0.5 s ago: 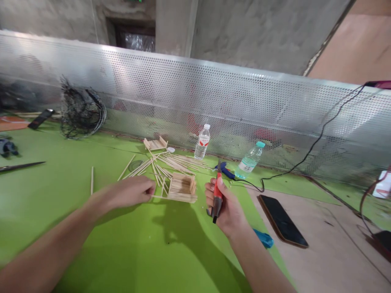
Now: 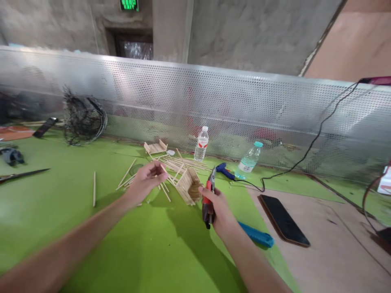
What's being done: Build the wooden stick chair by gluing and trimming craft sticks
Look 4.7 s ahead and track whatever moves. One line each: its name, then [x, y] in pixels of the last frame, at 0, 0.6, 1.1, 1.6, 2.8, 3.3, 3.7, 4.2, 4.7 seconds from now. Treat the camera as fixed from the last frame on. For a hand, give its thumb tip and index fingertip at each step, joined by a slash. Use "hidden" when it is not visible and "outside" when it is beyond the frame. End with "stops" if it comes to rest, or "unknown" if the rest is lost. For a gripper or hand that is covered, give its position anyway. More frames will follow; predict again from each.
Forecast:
red-handled cutting pliers: [210, 197] [212, 196] [205, 192] [187, 199] hidden [192, 202] [197, 197] [196, 186] [196, 183]
wooden stick chair with long legs: [188, 186] [189, 183] [178, 163] [171, 158] [177, 170] [178, 175] [177, 175] [174, 175] [177, 181]
left hand: [169, 173]/[167, 174] [194, 191]/[191, 185] [181, 174]/[178, 166] [177, 173]/[171, 158] [182, 187]/[170, 168] [191, 194]/[174, 169] [167, 179]/[170, 169] [171, 173]/[171, 172] [174, 180]/[165, 177]
right hand: [200, 186]/[206, 189] [206, 182]/[210, 191] [201, 188]/[203, 189] [179, 206]/[192, 200] unknown

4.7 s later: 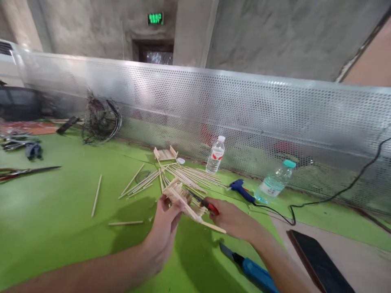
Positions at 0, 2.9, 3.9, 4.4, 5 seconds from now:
red-handled cutting pliers: [208, 205] [210, 208] [207, 210] [205, 214] [201, 215]
wooden stick chair with long legs: [185, 201] [188, 207] [191, 210] [192, 215] [189, 216]
left hand: [182, 200]/[171, 193] [187, 202]/[175, 194] [196, 210]/[179, 196] [196, 213]/[182, 199] [192, 219]/[177, 202]
right hand: [217, 221]/[208, 216] [223, 220]/[217, 219] [217, 223]/[213, 222] [208, 222]/[210, 226] [206, 225]/[207, 228]

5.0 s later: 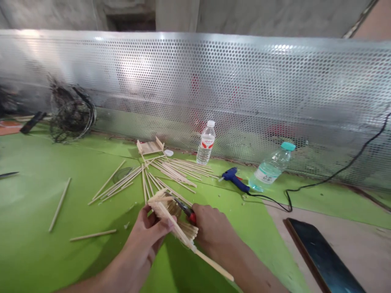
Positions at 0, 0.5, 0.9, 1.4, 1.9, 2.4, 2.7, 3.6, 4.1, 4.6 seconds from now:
red-handled cutting pliers: [188, 212] [184, 213] [189, 209] [194, 205] [186, 213] [181, 213] [185, 211] [195, 203] [193, 205] [186, 213]
right hand: [194, 223]/[195, 226] [191, 226]/[191, 225] [198, 219]/[197, 226] [191, 213]/[200, 221] [187, 225]/[191, 229] [190, 226]/[189, 227] [190, 225]/[190, 223] [208, 218]/[200, 219] [193, 217]/[198, 218] [195, 223]/[194, 224]

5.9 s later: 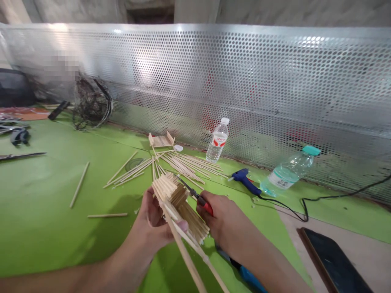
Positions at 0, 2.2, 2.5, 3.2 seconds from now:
left hand: [187, 224]/[165, 182] [181, 215]/[164, 189] [181, 215]/[166, 186] [188, 213]/[174, 191]
right hand: [203, 207]/[204, 215] [207, 214]/[207, 220] [207, 209]/[213, 218] [204, 209]/[213, 219]

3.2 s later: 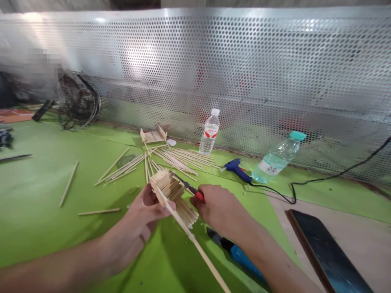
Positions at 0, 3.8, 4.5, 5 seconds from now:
wooden stick chair with long legs: [173, 198] [173, 198] [167, 197] [166, 193]
left hand: [177, 202]/[165, 184] [175, 223]/[162, 167] [175, 223]/[155, 168] [167, 205]/[151, 164]
right hand: [196, 199]/[204, 207] [208, 198]/[198, 191] [211, 211]/[189, 192] [196, 206]/[193, 203]

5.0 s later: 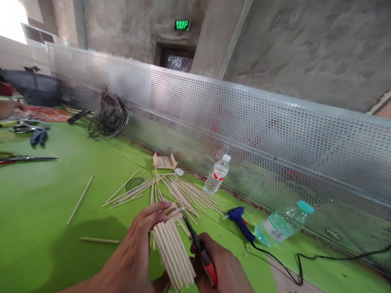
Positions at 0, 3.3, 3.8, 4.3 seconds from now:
red-handled cutting pliers: [202, 253] hidden [199, 239] [213, 249]
wooden stick chair with long legs: [173, 247] [169, 228] [169, 235] [166, 233]
left hand: [169, 258]/[167, 215] [162, 242]/[175, 236] [158, 246]/[173, 248] [162, 244]/[169, 246]

